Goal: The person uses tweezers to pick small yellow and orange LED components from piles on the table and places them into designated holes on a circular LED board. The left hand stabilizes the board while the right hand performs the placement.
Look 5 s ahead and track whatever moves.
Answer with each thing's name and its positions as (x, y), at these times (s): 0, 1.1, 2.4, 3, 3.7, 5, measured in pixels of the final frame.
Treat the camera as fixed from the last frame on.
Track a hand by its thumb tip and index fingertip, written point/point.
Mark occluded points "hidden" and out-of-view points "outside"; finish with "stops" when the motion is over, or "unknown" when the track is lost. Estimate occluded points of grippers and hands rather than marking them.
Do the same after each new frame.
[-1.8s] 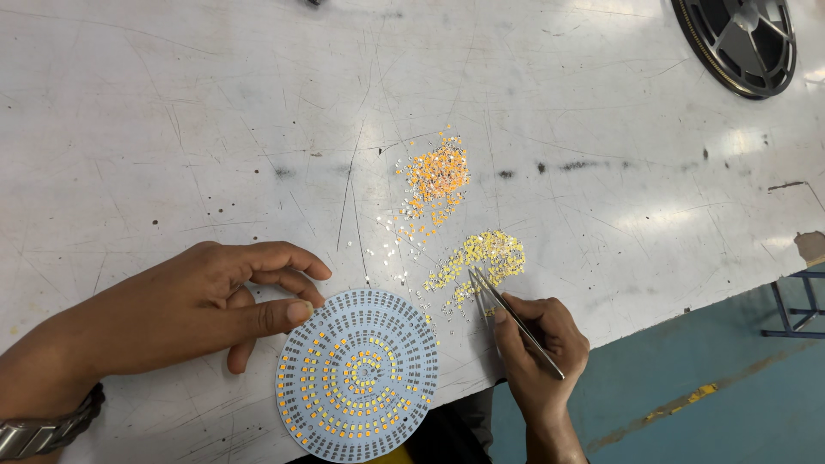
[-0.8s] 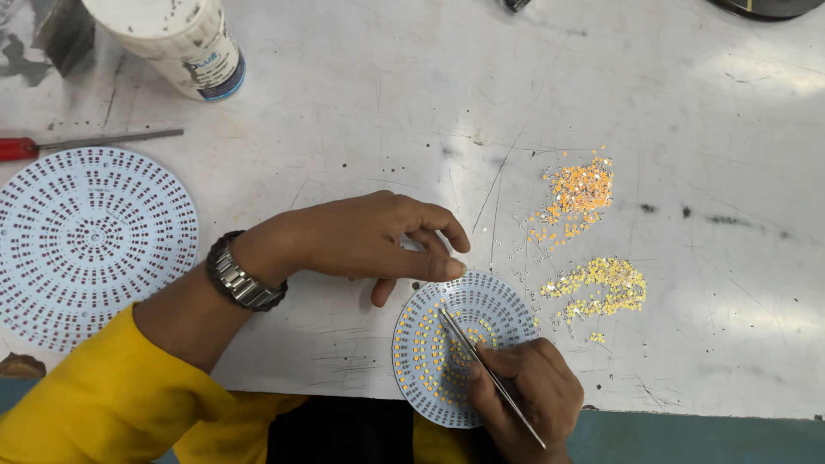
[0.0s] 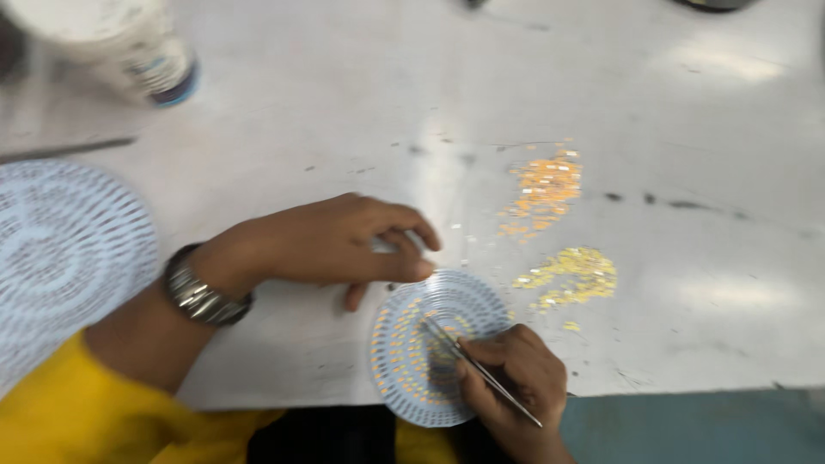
metal tweezers: (483, 371) (575, 348) (582, 359) (553, 363) (637, 334) (590, 383)
left hand: (424, 272)/(427, 255) (412, 276)/(413, 260) (406, 277)/(406, 259) (413, 275)/(426, 256) (410, 274)/(411, 256) (431, 272)/(432, 251)
right hand: (459, 362)/(470, 346) (558, 332)/(569, 323) (564, 340)/(573, 333) (539, 345)/(551, 338) (659, 343)/(644, 354) (577, 374)/(574, 366)

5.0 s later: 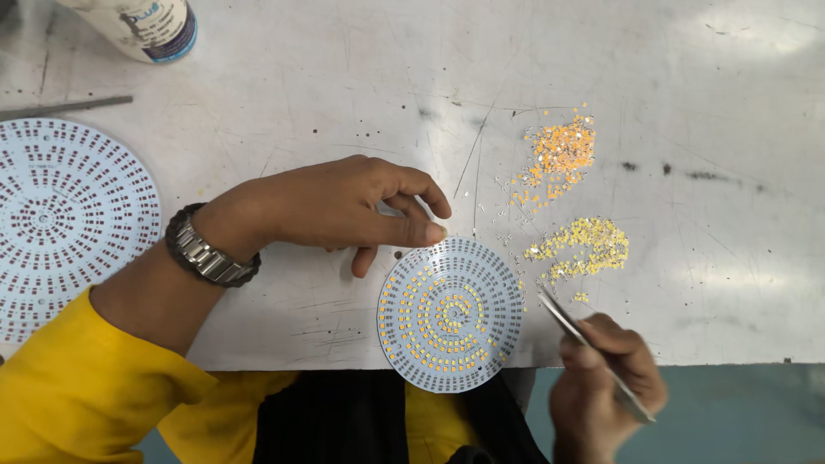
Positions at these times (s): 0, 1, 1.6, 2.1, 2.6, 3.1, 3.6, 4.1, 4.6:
metal tweezers: (596, 356) (572, 365) (562, 372) (505, 347) (585, 349) (575, 371) (581, 367) stops
left hand: (438, 239)/(439, 220) (393, 248)/(398, 227) (417, 243)/(427, 226) (447, 240)/(446, 221) (435, 242)/(438, 227) (422, 249)/(419, 232) stops
right hand: (583, 347)/(580, 339) (557, 346)/(566, 343) (533, 347)/(543, 339) (479, 338)/(490, 324) (559, 330)/(569, 327) (550, 360)/(565, 352) (557, 355)/(571, 348) stops

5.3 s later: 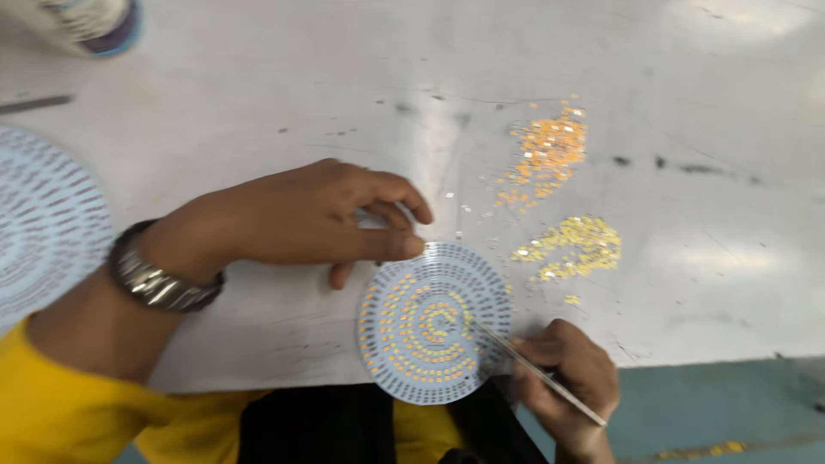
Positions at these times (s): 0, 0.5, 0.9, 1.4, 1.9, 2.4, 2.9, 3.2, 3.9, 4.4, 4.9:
metal tweezers: (541, 374) (491, 354) (487, 354) (558, 346) (558, 345) (503, 364) (483, 359) (481, 361) (557, 358) stops
left hand: (413, 250)/(422, 225) (423, 252)/(429, 221) (416, 247)/(425, 222) (411, 248)/(409, 228) (408, 251)/(403, 231) (412, 247)/(421, 223) (420, 251)/(428, 221) (418, 252)/(426, 222) (406, 255)/(406, 235) (405, 253)/(405, 234) (404, 254)/(412, 231)
right hand: (509, 357)/(523, 347) (467, 341)/(480, 329) (464, 344)/(478, 332) (538, 334)/(546, 325) (538, 333)/(547, 322) (483, 348)/(499, 342) (461, 341)/(476, 333) (459, 341)/(472, 334) (534, 342)/(548, 338) (532, 339)/(546, 333) (539, 338)/(550, 335)

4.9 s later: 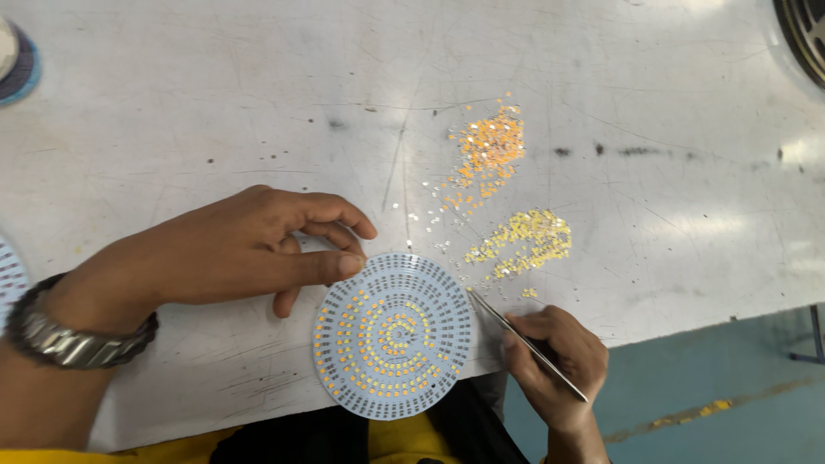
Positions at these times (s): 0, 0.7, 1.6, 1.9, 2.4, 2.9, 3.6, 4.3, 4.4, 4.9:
metal tweezers: (528, 345) (452, 365) (549, 396) (554, 354) (539, 366) (552, 348) (438, 276) (426, 271) (426, 269) (433, 272)
small round LED board with yellow and orange chips: (394, 335) (394, 335) (394, 335) (395, 332) (391, 334) (384, 330) (379, 313) stops
left hand: (357, 268)/(369, 242) (367, 261)/(379, 231) (362, 252)/(378, 224) (350, 252)/(368, 229) (328, 265)/(359, 234) (322, 181)/(360, 166) (314, 172)/(314, 166) (329, 194)/(329, 189) stops
right hand: (509, 332)/(520, 327) (430, 346)/(444, 340) (568, 393)/(541, 394) (579, 358)/(560, 362) (567, 370)/(539, 366) (569, 343)/(550, 354) (425, 280)/(425, 260) (402, 265)/(409, 243) (401, 264)/(409, 244) (409, 266)/(418, 256)

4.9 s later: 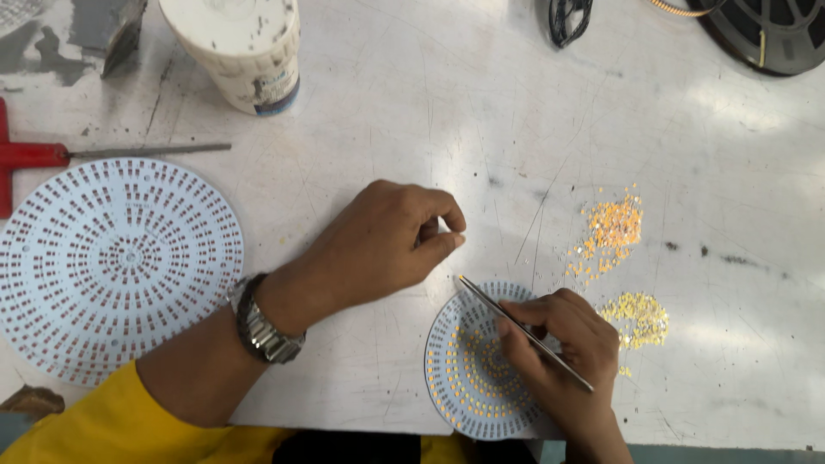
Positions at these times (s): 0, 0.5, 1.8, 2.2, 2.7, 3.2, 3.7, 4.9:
metal tweezers: (526, 333) (523, 376) (588, 340) (587, 338) (524, 402) (518, 388) (598, 357) (579, 336)
tiny orange LED chip: (458, 276) (461, 317) hidden hidden hidden hidden hidden hidden
left hand: (456, 240)/(451, 234) (453, 237)/(448, 231) (450, 293)/(446, 268) (454, 298)/(454, 271) (465, 300)/(473, 265) (465, 304)/(472, 267) (437, 303)/(440, 273) (434, 297)/(429, 273)
right hand: (502, 321)/(513, 313) (499, 364)/(512, 353) (571, 322)/(579, 314) (569, 321)/(579, 312) (504, 379)/(521, 373) (496, 370)/(507, 361) (584, 338)/(590, 331) (561, 324)/(573, 311)

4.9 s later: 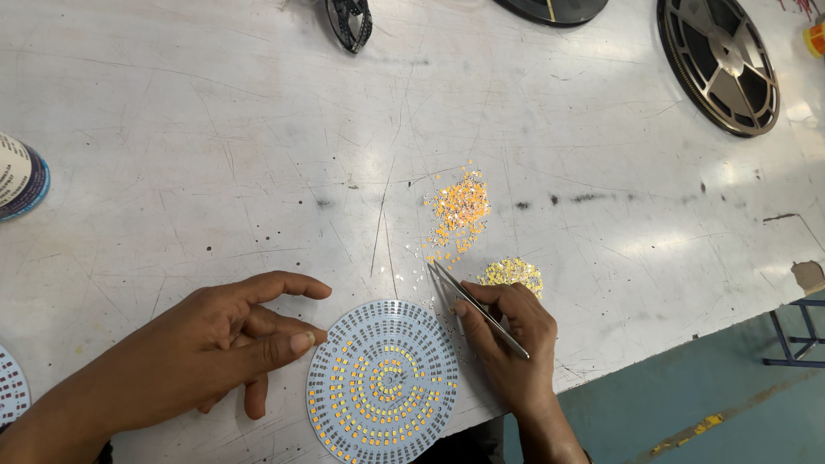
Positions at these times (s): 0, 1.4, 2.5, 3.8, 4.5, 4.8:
metal tweezers: (480, 309) (479, 306) (460, 392) (493, 326) stops
left hand: (314, 328)/(319, 300) (316, 333)/(331, 301) (318, 337)/(341, 293) (307, 349)/(318, 310) (309, 347)/(316, 310) (314, 342)/(323, 306)
right hand: (460, 304)/(469, 288) (461, 298)/(470, 282) (436, 370)/(444, 361) (474, 313)/(483, 303) stops

